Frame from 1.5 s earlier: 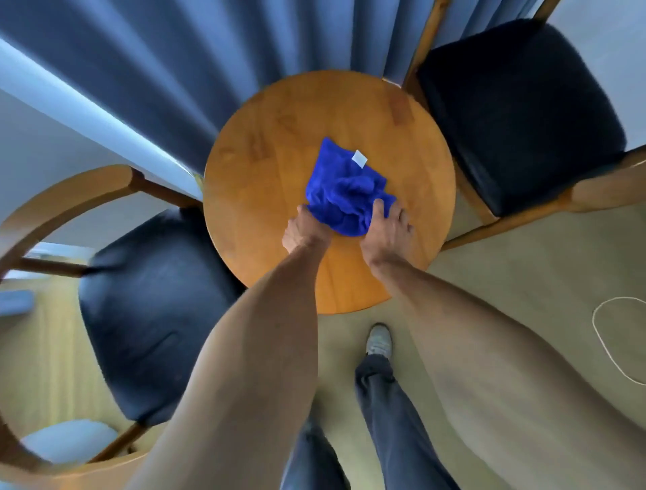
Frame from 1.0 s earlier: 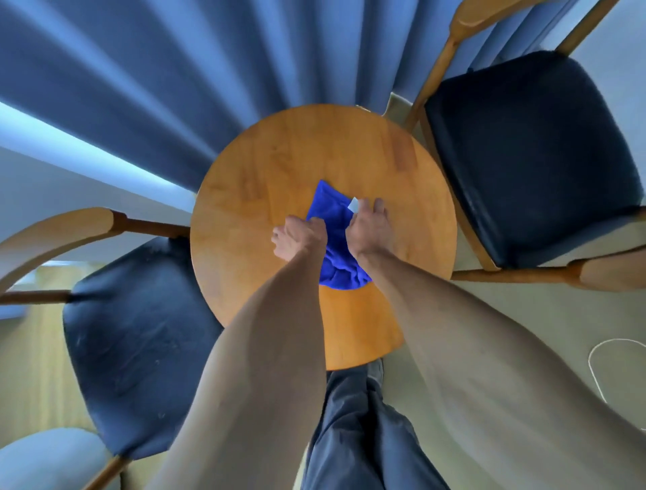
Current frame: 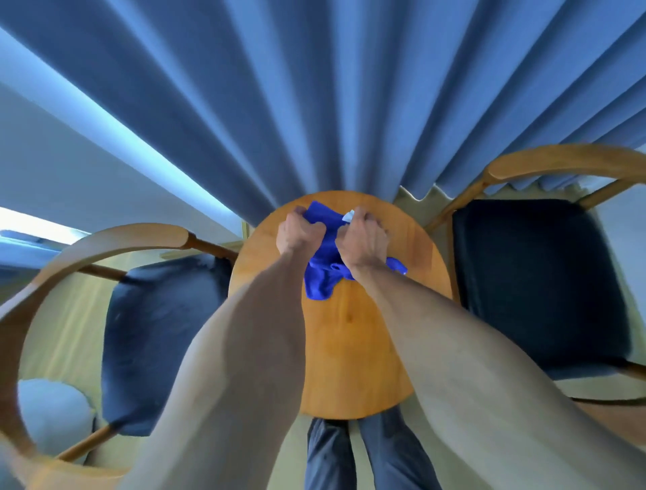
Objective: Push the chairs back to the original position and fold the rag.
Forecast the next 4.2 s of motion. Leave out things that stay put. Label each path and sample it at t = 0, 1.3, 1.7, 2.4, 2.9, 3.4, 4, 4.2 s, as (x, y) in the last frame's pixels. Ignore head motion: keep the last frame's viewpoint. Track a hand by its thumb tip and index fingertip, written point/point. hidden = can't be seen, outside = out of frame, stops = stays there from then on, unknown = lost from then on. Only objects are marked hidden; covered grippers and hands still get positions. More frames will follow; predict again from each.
blue rag with white tag: (328, 253) (330, 279) (306, 248) (299, 270) (293, 268) (296, 297) (288, 303) (294, 306)
left hand: (311, 230)/(304, 211) (289, 247)/(289, 240) (268, 219)/(271, 222) (216, 250)/(224, 250) (212, 242)/(223, 241) (223, 271)/(231, 266) (257, 291)/(260, 282) (271, 300)/(276, 286)
right hand: (351, 227)/(358, 216) (321, 241)/(329, 219) (333, 234)/(328, 220) (338, 259)/(347, 257) (342, 243)/(333, 226) (344, 280)/(339, 280) (329, 305)/(313, 265) (328, 302)/(321, 295)

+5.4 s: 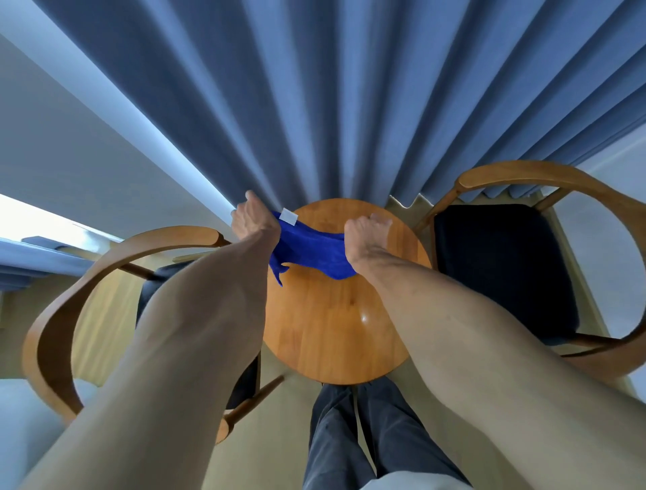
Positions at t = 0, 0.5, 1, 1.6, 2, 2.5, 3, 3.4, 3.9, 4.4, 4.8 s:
blue rag with white tag: (313, 249) (319, 248) (332, 303) (326, 299) (324, 298) (326, 295) (348, 284) (351, 288) (355, 290) stops
left hand: (249, 215)/(252, 208) (266, 245)/(267, 243) (284, 326)/(283, 324) (282, 288)/(283, 285) (292, 301)/(275, 301) (293, 306)/(292, 309) (359, 291)/(361, 291) (334, 296)/(323, 295) (337, 305)/(332, 302) (334, 306)/(331, 301) (340, 315)/(335, 311)
right hand: (363, 243)/(353, 243) (371, 260)/(363, 261) (372, 330)/(368, 330) (368, 282)/(357, 280) (367, 281)/(368, 270) (374, 282)/(380, 269) (381, 278)/(381, 287) (364, 296)/(382, 290) (377, 314)/(391, 304) (366, 299)/(368, 286) (367, 313)/(380, 295)

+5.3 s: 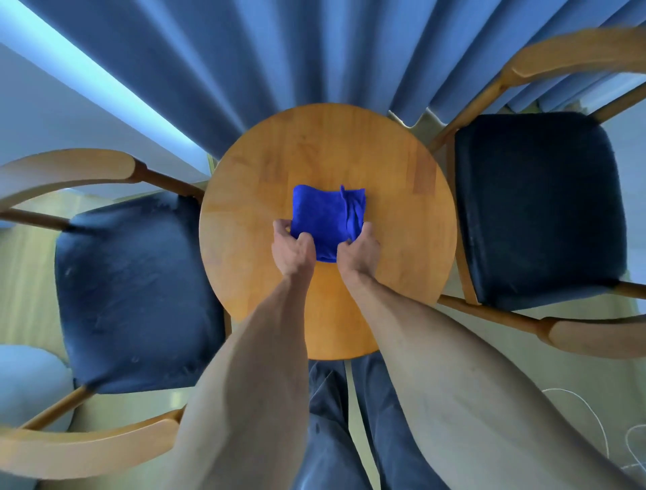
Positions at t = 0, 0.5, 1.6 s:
blue rag with white tag: (328, 221) (323, 243) (321, 244)
left hand: (302, 241)/(298, 228) (297, 267)/(285, 241) (319, 279)/(291, 243)
right hand: (354, 247)/(356, 239) (335, 259)/(326, 229) (345, 272)/(344, 230)

